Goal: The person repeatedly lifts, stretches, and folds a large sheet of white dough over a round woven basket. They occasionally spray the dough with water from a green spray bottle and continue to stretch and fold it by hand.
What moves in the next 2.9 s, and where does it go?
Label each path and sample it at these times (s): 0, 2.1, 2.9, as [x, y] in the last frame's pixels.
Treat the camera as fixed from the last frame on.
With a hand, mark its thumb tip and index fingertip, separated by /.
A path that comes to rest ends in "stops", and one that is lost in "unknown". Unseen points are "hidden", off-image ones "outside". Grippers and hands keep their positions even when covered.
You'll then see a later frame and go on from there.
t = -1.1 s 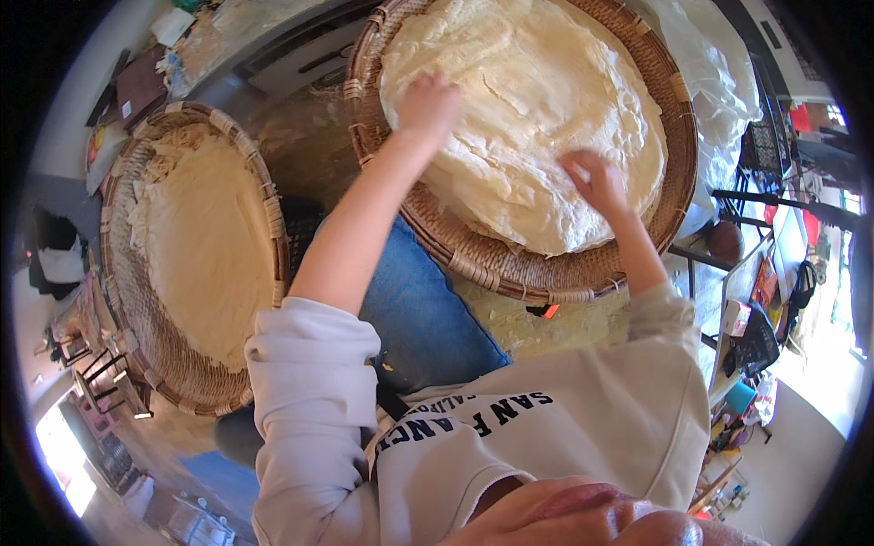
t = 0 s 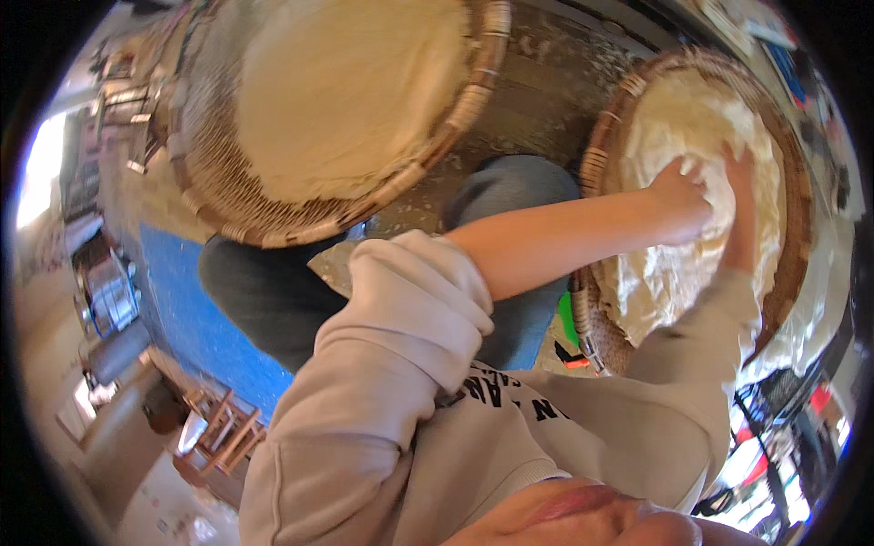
thin white dough sheet: [348, 93] [277, 107] [709, 261]
left hand: [681, 216]/[686, 203] [210, 119]/[263, 60] [667, 261]/[667, 254]

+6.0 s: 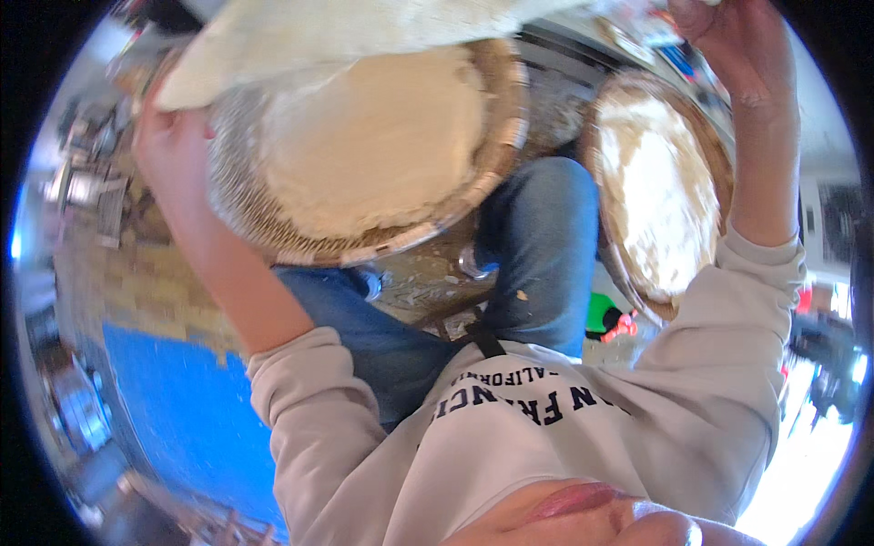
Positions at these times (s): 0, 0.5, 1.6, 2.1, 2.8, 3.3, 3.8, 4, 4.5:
thin white dough sheet: [369, 25] [702, 120] [655, 187] [650, 166] stops
left hand: [193, 86]/[185, 70] [649, 1]/outside [623, 193]/[625, 165] [624, 210]/[628, 169] [621, 215]/[628, 185] [425, 159]/[413, 161] [448, 154]/[437, 145] [450, 152]/[441, 144] [397, 109]/[396, 124]

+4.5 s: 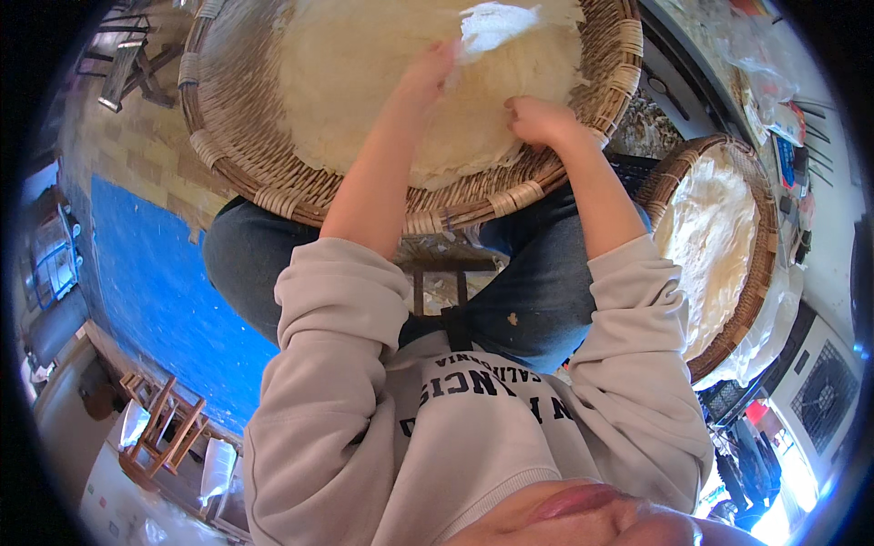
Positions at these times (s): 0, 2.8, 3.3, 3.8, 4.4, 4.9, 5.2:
thin white dough sheet: [444, 68] outside [724, 109] [769, 315] [686, 289] [698, 276] [698, 276]

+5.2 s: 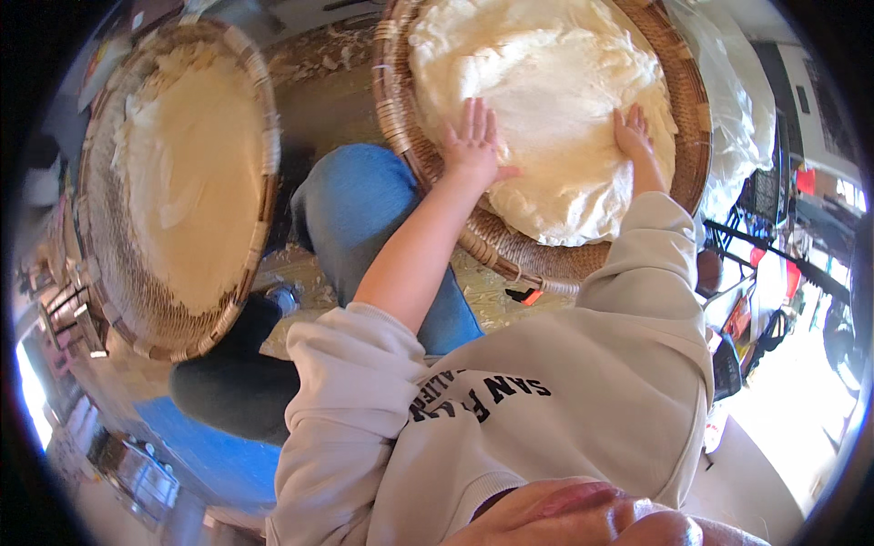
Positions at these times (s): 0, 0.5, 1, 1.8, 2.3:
torn white dough sheet: [194, 177] [194, 177] [194, 177] [202, 212] [197, 204]
left hand: [518, 170]/[487, 110] [255, 185]/[254, 178] [245, 258]/[241, 248] [245, 185]/[247, 182] [194, 198]/[192, 190]
right hand: [616, 110]/[638, 104] [510, 101]/[510, 73] [263, 160]/[255, 148] [235, 198]/[235, 190] [260, 194]/[251, 178]

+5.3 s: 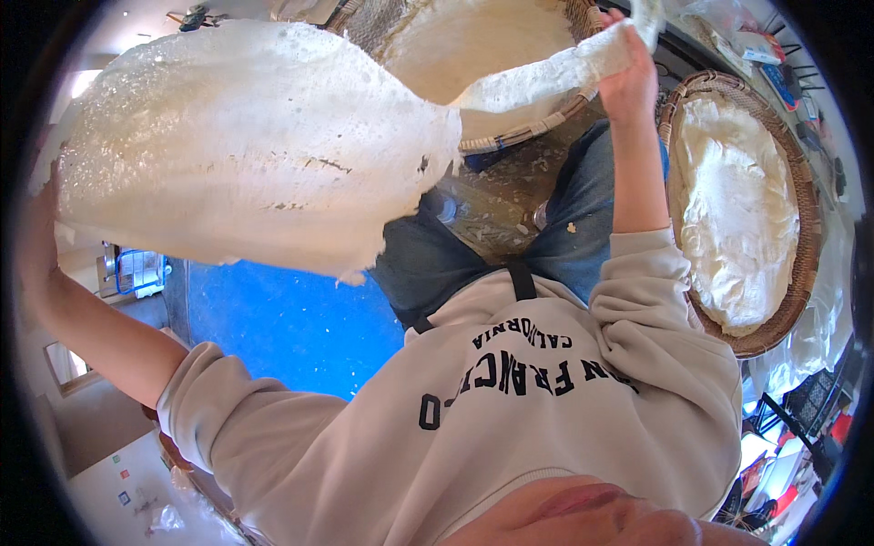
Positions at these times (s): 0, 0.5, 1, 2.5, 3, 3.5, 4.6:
torn white dough sheet: [259, 147] [288, 115] [306, 127] [365, 92] [534, 118] [484, 87] [823, 158]
right hand: [631, 33]/[615, 17] [690, 1]/[674, 3] [731, 20]/[705, 14] [434, 38]/[446, 12] outside [571, 159]/[579, 91] unknown

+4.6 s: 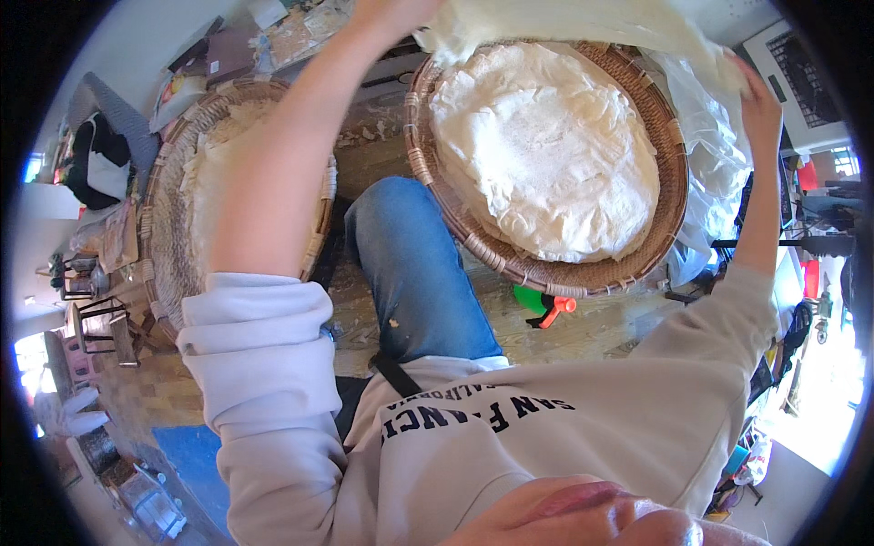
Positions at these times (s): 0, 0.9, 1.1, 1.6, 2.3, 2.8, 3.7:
torn white dough sheet: [580, 25] [527, 157] [514, 137] stops
thin white dough sheet: [225, 184] [225, 184] [225, 184] [225, 184] [225, 184] [246, 231] [225, 255]
left hand: outside [476, 127]/[482, 105] [500, 155]/[490, 125] [503, 168]/[494, 135] [333, 212]/[328, 206] [330, 206]/[315, 203] [180, 270]/[177, 277]
right hand: [741, 84]/[731, 58] [541, 193]/[539, 182] [530, 144]/[536, 134] [497, 73]/[511, 57] [451, 78]/[450, 68] [288, 155]/[292, 144] [328, 219]/[331, 216]

